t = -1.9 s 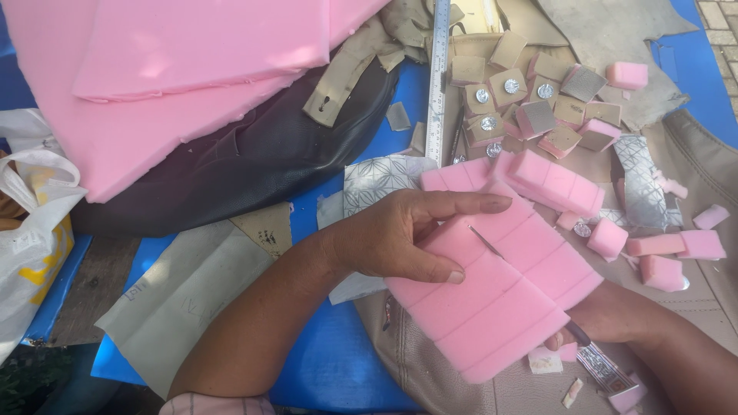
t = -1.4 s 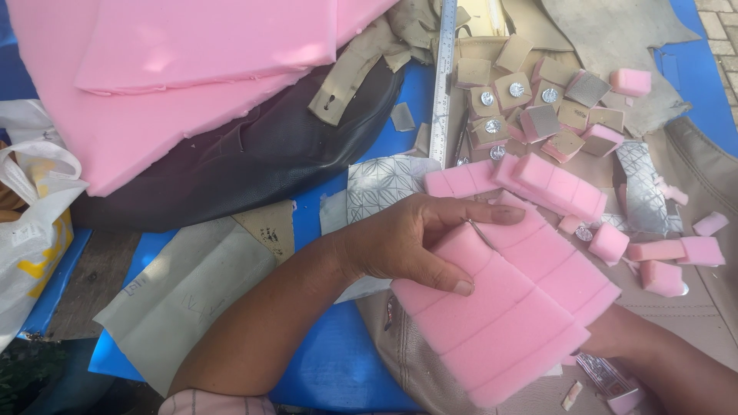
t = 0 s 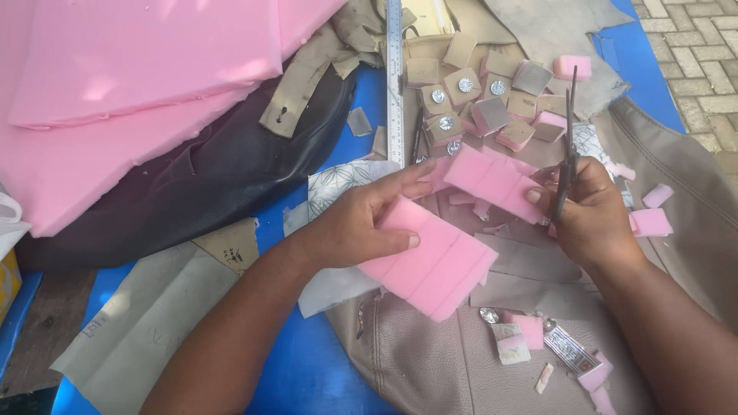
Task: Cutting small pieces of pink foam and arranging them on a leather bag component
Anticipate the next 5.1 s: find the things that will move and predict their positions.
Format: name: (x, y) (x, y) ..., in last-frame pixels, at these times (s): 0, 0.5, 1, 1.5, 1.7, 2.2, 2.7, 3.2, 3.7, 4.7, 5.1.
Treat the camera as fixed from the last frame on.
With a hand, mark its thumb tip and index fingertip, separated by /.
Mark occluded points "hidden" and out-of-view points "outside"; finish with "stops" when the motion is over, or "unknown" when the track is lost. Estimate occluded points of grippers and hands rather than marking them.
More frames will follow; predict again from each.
black scissors with green-lined handles: (567, 161) (573, 185) (530, 203) (479, 221) (458, 228) (479, 218) (470, 237) (470, 241) (467, 250) stops
pink foam piece with marked lines: (429, 258) (435, 265) (454, 223) (484, 290) (502, 309) (359, 145) (371, 149) (392, 155) (398, 156) (414, 181) (419, 196)
pink foam strip: (496, 182) (517, 192) (523, 192) stops
left hand: (412, 242)/(430, 161) (410, 243)/(440, 187) (475, 269)/(471, 225) (465, 336)/(491, 271) (467, 342)/(490, 300) (373, 169)/(364, 137) (386, 177)/(372, 145) (407, 193)/(400, 160) (416, 196)/(402, 161) (407, 191)/(411, 178) (418, 201)/(418, 205)
right hand: (530, 190)/(557, 185) (521, 236)/(529, 210) (490, 239)/(514, 222) (473, 259)/(457, 249) (474, 261)/(461, 255) (496, 259)/(492, 260) (478, 300)/(497, 285) (485, 297)/(496, 286) (473, 309)/(474, 297) (471, 303)/(479, 306) (467, 304)/(463, 302)

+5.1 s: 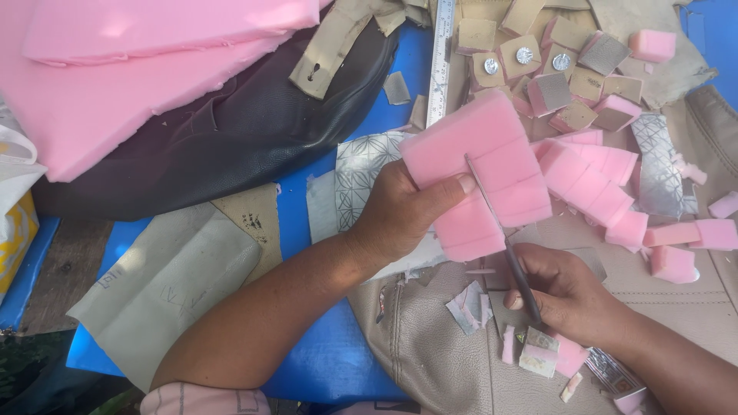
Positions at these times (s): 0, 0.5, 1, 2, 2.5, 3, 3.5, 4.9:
black scissors with green-lined handles: (507, 242) (507, 240) (508, 238) (562, 198) (527, 243) (505, 254) (497, 289) (473, 326)
pink foam piece with marked lines: (470, 176) (460, 210) (478, 244) (483, 238) (565, 221) (565, 221) (565, 221) (505, 241)
gray patterned leather strip: (657, 167) (657, 167) (657, 167) (657, 167) (657, 167) (657, 167) (657, 167) (664, 396)
pink foam strip: (585, 184) (585, 184) (585, 184) (535, 210) (542, 196) stops
pink foam strip: hidden (505, 170) (522, 198) (488, 141) stops
left hand: (467, 182)/(465, 187) (448, 158)/(442, 165) (473, 194)/(480, 188) (481, 191)/(488, 178) (527, 274)/(534, 181) (525, 273)/(533, 263) (494, 301)/(460, 295) (500, 237)/(516, 209)
right hand: (502, 298)/(496, 294) (503, 288)/(510, 289) (514, 298)/(523, 304) (573, 265)/(539, 266) (509, 311)/(483, 289) (506, 305)/(488, 285) (541, 242)/(546, 248) (729, 389)/(735, 357)

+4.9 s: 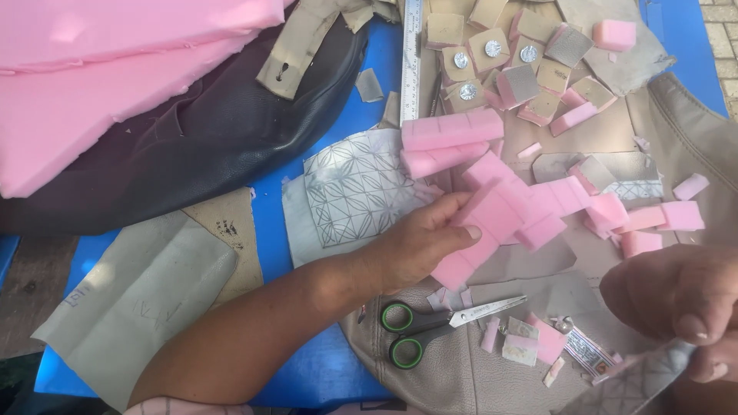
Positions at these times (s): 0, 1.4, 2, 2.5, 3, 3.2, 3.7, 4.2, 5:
pink foam piece with marked lines: (479, 236) (492, 239) (497, 261) (514, 234) (498, 306) (491, 294) (506, 263) (492, 238) (500, 251)
gray patterned leather strip: (634, 380) (521, 264) (513, 282) (522, 259) hidden hidden hidden (520, 194) (532, 205)
left hand: (476, 232)/(491, 203) (480, 281)/(493, 261) (474, 301)/(487, 277) (448, 273)/(483, 229) (483, 239)/(521, 257) (488, 281)/(507, 262) (477, 277)/(507, 240) (466, 254)/(484, 207) (468, 268)/(491, 234)
right hand: (692, 369)/(695, 339) (517, 274)/(516, 241) (533, 290)/(506, 244) (550, 259)/(548, 218) (570, 307)/(563, 295) (551, 284)/(547, 269) (508, 287)/(531, 235) (583, 309)/(568, 304) (539, 237)/(540, 244)

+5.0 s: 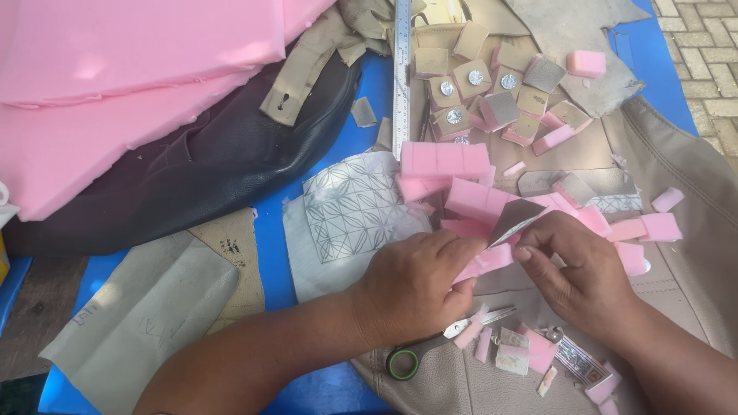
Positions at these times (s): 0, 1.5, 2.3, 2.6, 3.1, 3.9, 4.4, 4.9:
pink foam piece with marked lines: (484, 262) (513, 225) (495, 274) (473, 288) (442, 279) stops
gray patterned leather strip: (514, 219) (575, 184) (542, 223) (514, 247) (489, 236) stops
left hand: (458, 280)/(477, 247) (467, 272)/(471, 210) (479, 299)/(464, 271) (484, 287)/(456, 281) (459, 267)/(456, 262) (463, 265)/(458, 262) (453, 268)/(454, 268) (451, 268)/(456, 266)
right hand: (523, 249)/(526, 257) (549, 214)/(559, 170) (527, 254)/(523, 227) (507, 276)/(503, 242) (468, 259)/(460, 236) (479, 254)/(474, 240) (477, 251)/(470, 237) (480, 246)/(471, 235)

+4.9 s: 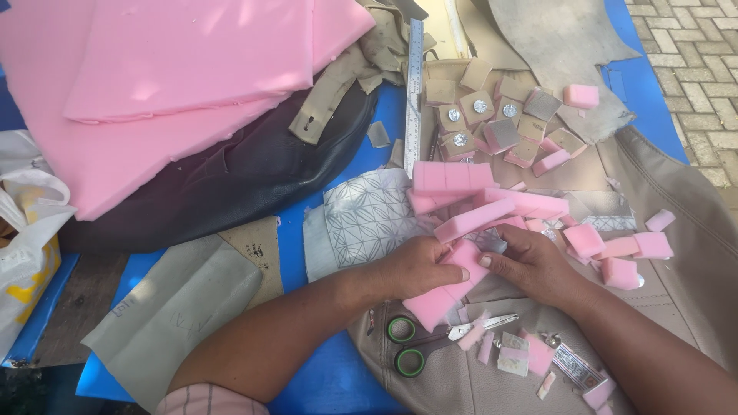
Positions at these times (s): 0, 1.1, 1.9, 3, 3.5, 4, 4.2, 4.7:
pink foam piece with marked lines: (446, 284) (444, 284) (445, 285) (443, 285) (443, 286) (444, 288) (459, 292) (477, 299)
gray patterned leather strip: (489, 241) (479, 238) (476, 234) (475, 235) (476, 234) (473, 236) (487, 244) (502, 262)
pink foam strip: (474, 219) (474, 219) (474, 219) (474, 219) (474, 219) (474, 219) (456, 173) (451, 184)
pink foam strip: (453, 178) (453, 178) (453, 178) (453, 178) (453, 178) (444, 176) (456, 146) (431, 129)
pink foam strip: (525, 204) (525, 204) (525, 204) (525, 204) (525, 204) (491, 186) (506, 166) (553, 187)
foam block with gray leather top: (500, 135) (500, 135) (500, 135) (555, 139) (554, 144) stops
left hand: (453, 274)/(458, 273) (461, 275)/(437, 277) (459, 276)/(427, 278) (459, 271)/(459, 242) (453, 276)/(452, 269) (458, 277)/(452, 273) (461, 291)/(443, 285) (467, 311)/(452, 297)
right hand: (480, 255)/(473, 245) (523, 175)/(519, 145) (517, 149)/(522, 121) (578, 125)/(574, 124) (538, 113)/(551, 111) (495, 206)/(475, 178) (510, 186)/(494, 163) (466, 246)/(445, 192)

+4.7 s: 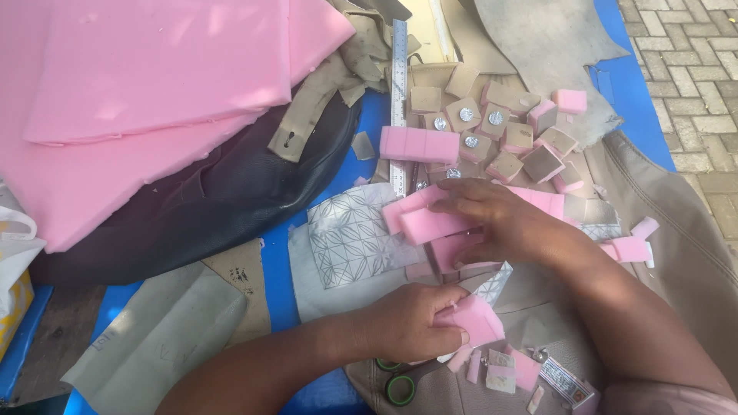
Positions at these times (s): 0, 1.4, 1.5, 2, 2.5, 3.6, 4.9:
black scissors with green-lined handles: (434, 364) (431, 366) (433, 365) (504, 271) (439, 252) (444, 267) (459, 251)
pink foam piece with marked lines: (468, 323) (395, 237) (395, 237) (414, 292) (398, 243) (414, 260) (384, 257)
gray patterned leather strip: (494, 285) (400, 162) (400, 160) (453, 224) (393, 174) (413, 188) (420, 203)
pink foam strip: (441, 221) (469, 206) stops
left hand: (458, 336)/(443, 320) (400, 222)/(416, 199) (400, 223)/(415, 197) (418, 277)/(441, 256) (398, 230)/(403, 206) (418, 253)/(420, 230) (407, 235)/(381, 242)
right hand: (458, 262)/(435, 210) (440, 387)/(410, 335) (448, 381)/(431, 352) (494, 283)/(491, 266) (481, 268)/(478, 239) (443, 294)/(445, 273) (484, 302)/(487, 290)

